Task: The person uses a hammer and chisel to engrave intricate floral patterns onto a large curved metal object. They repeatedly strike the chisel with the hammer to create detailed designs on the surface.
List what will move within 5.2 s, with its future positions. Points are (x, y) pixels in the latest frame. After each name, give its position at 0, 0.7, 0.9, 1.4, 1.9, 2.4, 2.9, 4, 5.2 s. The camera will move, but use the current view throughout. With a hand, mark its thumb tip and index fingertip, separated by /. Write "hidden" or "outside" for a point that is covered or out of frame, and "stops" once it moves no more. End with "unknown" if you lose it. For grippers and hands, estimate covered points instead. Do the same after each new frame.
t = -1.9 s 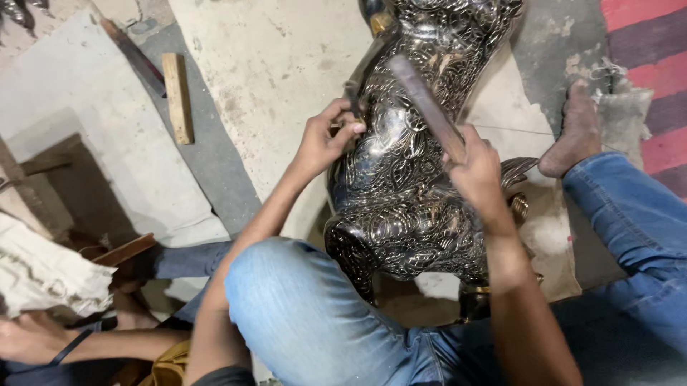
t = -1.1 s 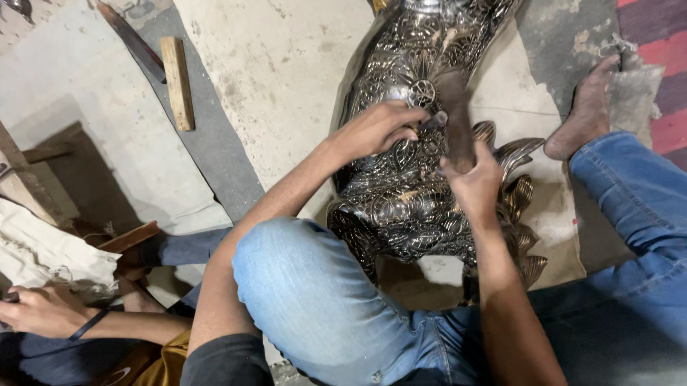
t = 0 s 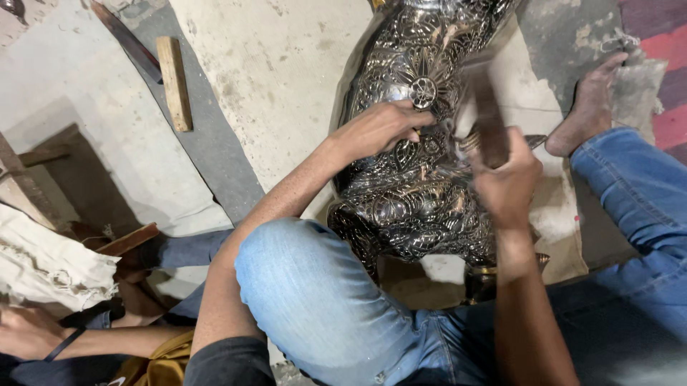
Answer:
dark wooden mallet stick: (486, 114) (509, 130) (485, 122) (537, 114) (481, 116) (445, 115) (474, 118) (472, 107) (386, 98)
small metal chisel: (432, 124) (424, 134) (421, 136) (424, 135) (428, 132) (416, 133) (418, 133) (424, 127) (355, 115)
left hand: (419, 135)/(431, 123) (416, 146)/(430, 128) (411, 147)/(422, 131) (415, 145)/(428, 131) (416, 134)/(429, 125) (406, 132)/(426, 123) (403, 140)/(418, 126) (402, 131)/(425, 118) (355, 127)/(358, 107)
right hand: (468, 152)/(485, 143) (461, 154)/(473, 145) (459, 154)/(467, 146) (458, 152)/(466, 146) (455, 143)/(465, 143) (463, 145)/(467, 137) (448, 155)/(466, 126) (461, 156)/(487, 108) (414, 147)/(413, 95)

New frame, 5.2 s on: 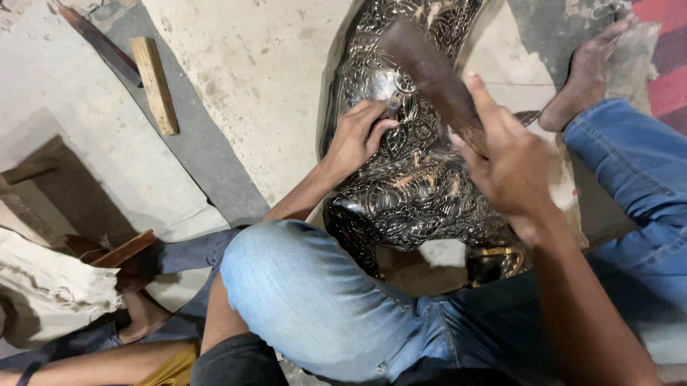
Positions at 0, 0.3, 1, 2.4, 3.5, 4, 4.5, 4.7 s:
dark wooden mallet stick: (438, 88) (411, 101) (407, 87) (417, 82) (438, 71) outside (464, 26) (439, 51)
small metal chisel: (391, 109) (380, 112) (383, 105) (394, 104) (276, 26) outside (396, 9) (391, 31)
left hand: (391, 122)/(394, 101) (383, 119)/(387, 102) (385, 113)/(390, 94) (395, 117)/(402, 99) (288, 56)/(283, 35) (401, 0)/outside (409, 38)/(399, 27) (402, 52)/(388, 50)
right hand: (470, 139)/(473, 81) (454, 134)/(434, 92) (458, 132)/(432, 82) (470, 125)/(450, 75) (447, 129)/(457, 87) outside (493, 58)/(502, 27) (465, 82)/(476, 52)

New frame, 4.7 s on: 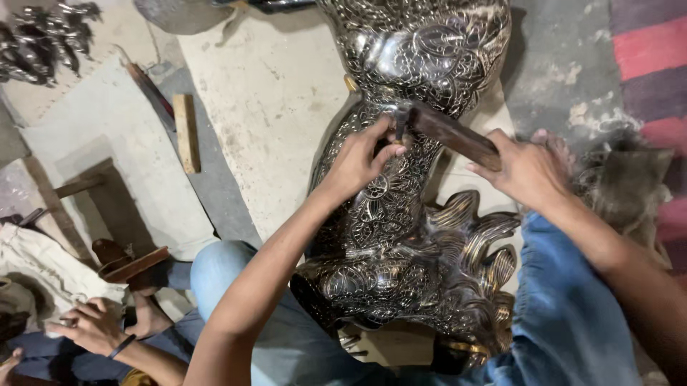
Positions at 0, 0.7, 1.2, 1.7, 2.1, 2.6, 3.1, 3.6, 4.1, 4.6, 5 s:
dark wooden mallet stick: (455, 136) (480, 144) (469, 169) (484, 167) (427, 151) (455, 150) (432, 158) (387, 153) (389, 149) (415, 142) (408, 148)
small metal chisel: (400, 125) (404, 145) (380, 151) (343, 131) (381, 160) (397, 168) stops
left hand: (406, 148)/(398, 139) (409, 165)/(405, 151) (386, 171)/(379, 160) (345, 162)/(342, 144) (388, 184)/(388, 170) (397, 188)/(401, 167) (397, 188)/(399, 163) (394, 184)/(398, 165) stops
right hand: (476, 170)/(492, 142) (485, 180)/(502, 153) (495, 197)/(511, 173) (521, 198)/(538, 175) (453, 181)/(473, 167) (469, 194)/(494, 171) (462, 195)/(470, 177) (442, 180)/(445, 159) (456, 180)/(453, 154) (417, 167)/(424, 148) (422, 173)/(427, 160)

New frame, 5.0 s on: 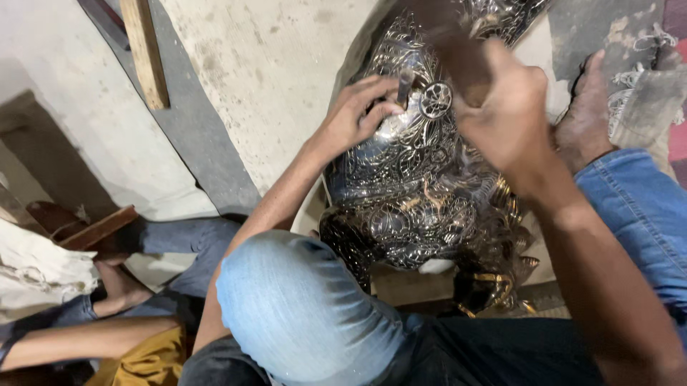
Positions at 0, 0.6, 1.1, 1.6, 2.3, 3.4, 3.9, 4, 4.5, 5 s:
dark wooden mallet stick: (453, 48) (466, 49) (429, 43) (407, 59) (395, 39) (398, 36) (468, 25) (405, 46) (427, 14) (397, 41)
small metal chisel: (404, 90) (405, 89) (403, 93) (400, 96) (400, 93) (395, 77) stops
left hand: (397, 108)/(404, 86) (396, 106)/(403, 84) (395, 107)/(404, 87) (392, 109)/(400, 90) (390, 108)/(399, 87) (391, 96)/(398, 70) (391, 94)/(398, 70) (391, 95)/(397, 70) (390, 94)/(399, 73) (389, 94)/(398, 76)
right hand: (467, 81)/(477, 63) (470, 90)/(481, 38) (495, 94)/(488, 22) (478, 96)/(450, 43) (472, 96)/(443, 28) (482, 79)/(449, 22) (483, 79)/(473, 9) (475, 83)/(439, 43) (483, 72)/(463, 19) (465, 73)/(433, 29)

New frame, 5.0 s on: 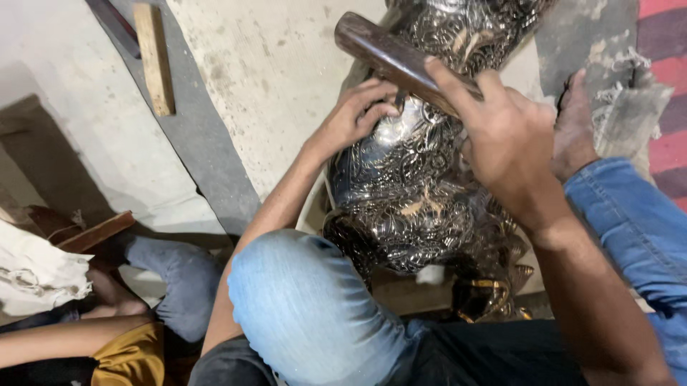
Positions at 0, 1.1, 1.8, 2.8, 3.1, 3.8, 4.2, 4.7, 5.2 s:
dark wooden mallet stick: (406, 66) (407, 67) (404, 63) (416, 35) (405, 49) (437, 33) (433, 34) (464, 50) (425, 60)
small metal chisel: (399, 100) (397, 96) (398, 92) (401, 81) (399, 86) (399, 80) (400, 75) (388, 85) (391, 84)
left hand: (392, 113)/(401, 97) (397, 108)/(397, 100) (396, 106)/(400, 89) (393, 102)/(397, 77) (397, 98)/(400, 76) (393, 97)/(398, 76) (393, 95)/(398, 80) (390, 108)/(392, 81) (392, 106)/(392, 87)
right hand: (466, 96)/(439, 58) (472, 98)/(449, 67) (462, 113)/(437, 58) (465, 91)/(447, 37) (466, 103)/(438, 44) (481, 68)/(461, 7) (497, 76)/(464, 19) (453, 112)/(467, 53) (465, 105)/(473, 77)

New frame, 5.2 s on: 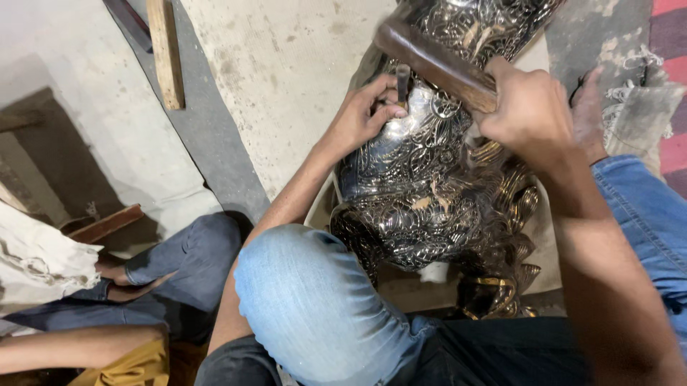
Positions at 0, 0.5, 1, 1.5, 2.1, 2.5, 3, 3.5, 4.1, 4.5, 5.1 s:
dark wooden mallet stick: (438, 64) (439, 41) (422, 45) (452, 37) (420, 61) (481, 38) (443, 59) (431, 45) (415, 53) (411, 46) (447, 65)
small metal chisel: (403, 87) (401, 91) (403, 87) (404, 90) (405, 93) (406, 91) (408, 88) (407, 91) (406, 93) (405, 92) (388, 71)
left hand: (403, 109)/(404, 91) (401, 111)/(402, 93) (401, 110)/(403, 84) (398, 108)/(403, 87) (399, 105)/(403, 83) (400, 107)/(406, 87) (399, 107)/(405, 86) (396, 109)/(405, 92) (397, 106)/(402, 84) (395, 107)/(406, 90) (394, 97)/(392, 70)
right hand: (476, 110)/(485, 82) (456, 91)/(469, 64) (482, 94)/(495, 64) (451, 82)/(474, 50) (490, 102)/(494, 79) (465, 62)/(488, 26) (473, 99)/(479, 71) (471, 92)/(474, 65) (476, 108)/(464, 67) (480, 92)/(462, 51) (470, 111)/(482, 85)

